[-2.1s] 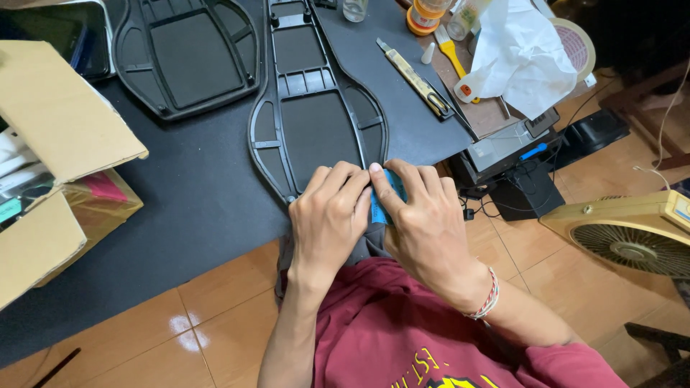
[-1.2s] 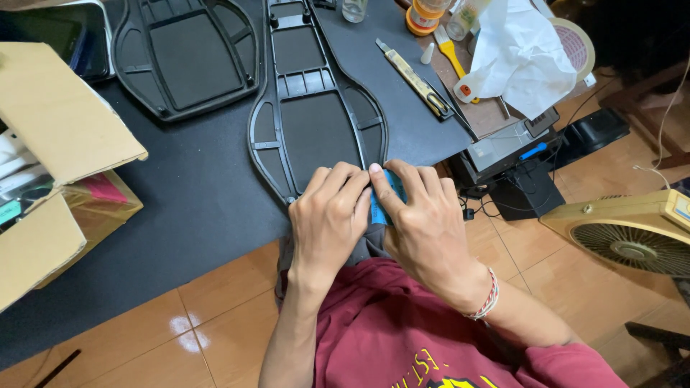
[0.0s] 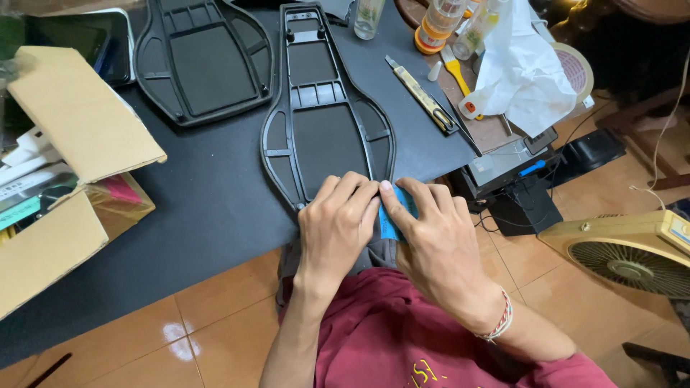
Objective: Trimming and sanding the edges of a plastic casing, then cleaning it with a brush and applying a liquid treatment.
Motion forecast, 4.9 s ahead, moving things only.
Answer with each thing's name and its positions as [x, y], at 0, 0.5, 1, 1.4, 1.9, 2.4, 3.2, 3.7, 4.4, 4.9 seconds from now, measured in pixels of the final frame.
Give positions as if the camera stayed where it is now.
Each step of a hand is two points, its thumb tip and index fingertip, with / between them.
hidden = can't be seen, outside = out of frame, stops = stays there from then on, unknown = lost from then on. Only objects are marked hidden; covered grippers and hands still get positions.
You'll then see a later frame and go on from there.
black plastic casing: [322, 122] [325, 121] [322, 120] [327, 108] stops
blue and grey sandpaper piece: [396, 211] [398, 205] [425, 154] [419, 153] [421, 183] [423, 206] [446, 133] [409, 80] stops
yellow brush: [457, 77] [457, 77] [457, 77] [457, 77] [457, 77] [457, 77] [457, 77] [457, 77] [456, 85] [457, 94]
left hand: [377, 195]/[379, 191] [378, 197]/[377, 192] [409, 187]/[388, 163] [425, 124]/[372, 59] [413, 102]/[410, 90] [460, 224]/[447, 224] [450, 159]/[447, 135] [465, 138]/[461, 103] [488, 97]/[498, 80] [485, 100]/[491, 82]
right hand: [414, 233]/[384, 188] [414, 224]/[383, 182] [403, 158]/[418, 109] [448, 118]/[449, 82] [409, 144]/[414, 147] [431, 206]/[436, 201] [471, 134]/[472, 119] [525, 102]/[524, 97] [484, 111]/[492, 107] [486, 122]/[498, 114]

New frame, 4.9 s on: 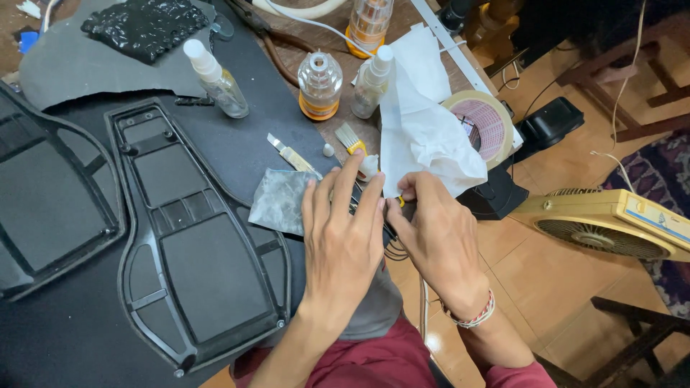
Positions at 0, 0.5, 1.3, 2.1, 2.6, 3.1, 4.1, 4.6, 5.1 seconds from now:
yellow brush: [364, 160] [389, 166] [261, 226] [197, 200] [159, 190] [144, 201] [159, 292] [228, 261] [223, 267]
left hand: [378, 200]/[381, 181] [379, 204]/[381, 180] [256, 271]/[241, 262] [45, 339]/[40, 288] [66, 326]/[62, 276] [31, 339]/[18, 288] outside outside/[61, 329] outside/[67, 313]
right hand: [393, 205]/[405, 193] [426, 193]/[435, 174] [300, 230]/[297, 228] [161, 227]/[162, 220] [123, 218]/[101, 216] [94, 234]/[80, 234] [119, 320]/[112, 310] [213, 293]/[208, 282] [208, 274]/[190, 273]

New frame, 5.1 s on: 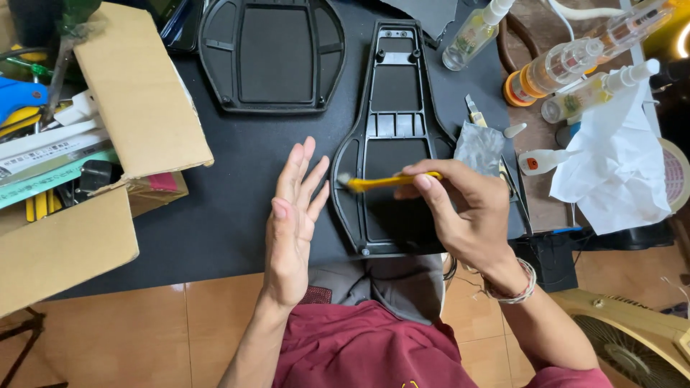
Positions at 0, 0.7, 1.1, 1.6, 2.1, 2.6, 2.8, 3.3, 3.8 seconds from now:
blue and grey sandpaper piece: [479, 149] [479, 149] [479, 149] [479, 149] [479, 149] [479, 149] [479, 149] [498, 151] [524, 206]
yellow brush: [389, 181] [397, 180] [391, 176] [390, 176] [315, 180] [288, 194] stops
left hand: [276, 202]/[298, 145] [277, 198]/[299, 143] [283, 201]/[306, 146] [349, 210]/[329, 143] [264, 222]/[284, 195] [411, 210]/[413, 202] [454, 201]/[451, 201] [471, 196]/[480, 180] [475, 255]/[476, 230]
right hand: [426, 169]/[410, 162] [430, 165]/[415, 163] [427, 168]/[410, 167] [424, 195]/[409, 184] [303, 217]/[285, 202] [460, 209]/[454, 224] [507, 202]/[520, 195] [511, 185]/[508, 173] [527, 229]/[561, 229]

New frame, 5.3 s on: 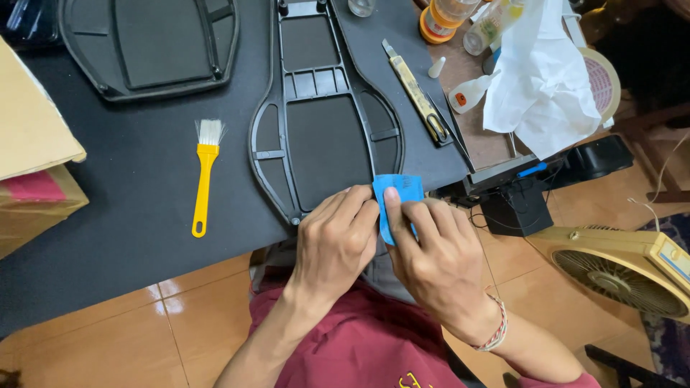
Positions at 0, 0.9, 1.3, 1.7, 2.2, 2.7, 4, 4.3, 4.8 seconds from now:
black plastic casing: [321, 114] [322, 114] [323, 114] [324, 114] [325, 138] [325, 135] [323, 126] stops
blue and grey sandpaper piece: [399, 205] [396, 195] [398, 202] [397, 195] [417, 146] [347, 112] stops
left hand: [362, 200]/[364, 226] [359, 204]/[364, 224] [364, 201]/[367, 222] [360, 205]/[368, 218] [406, 245]/[387, 209] [297, 75]/[279, 20] [293, 62]/[285, 24] [293, 61]/[283, 31] [291, 65]/[288, 19]
right hand: [393, 216]/[387, 189] [401, 216]/[387, 181] [405, 225]/[391, 186] [403, 225]/[391, 182] [425, 150]/[403, 135] [353, 96]/[350, 107] stops

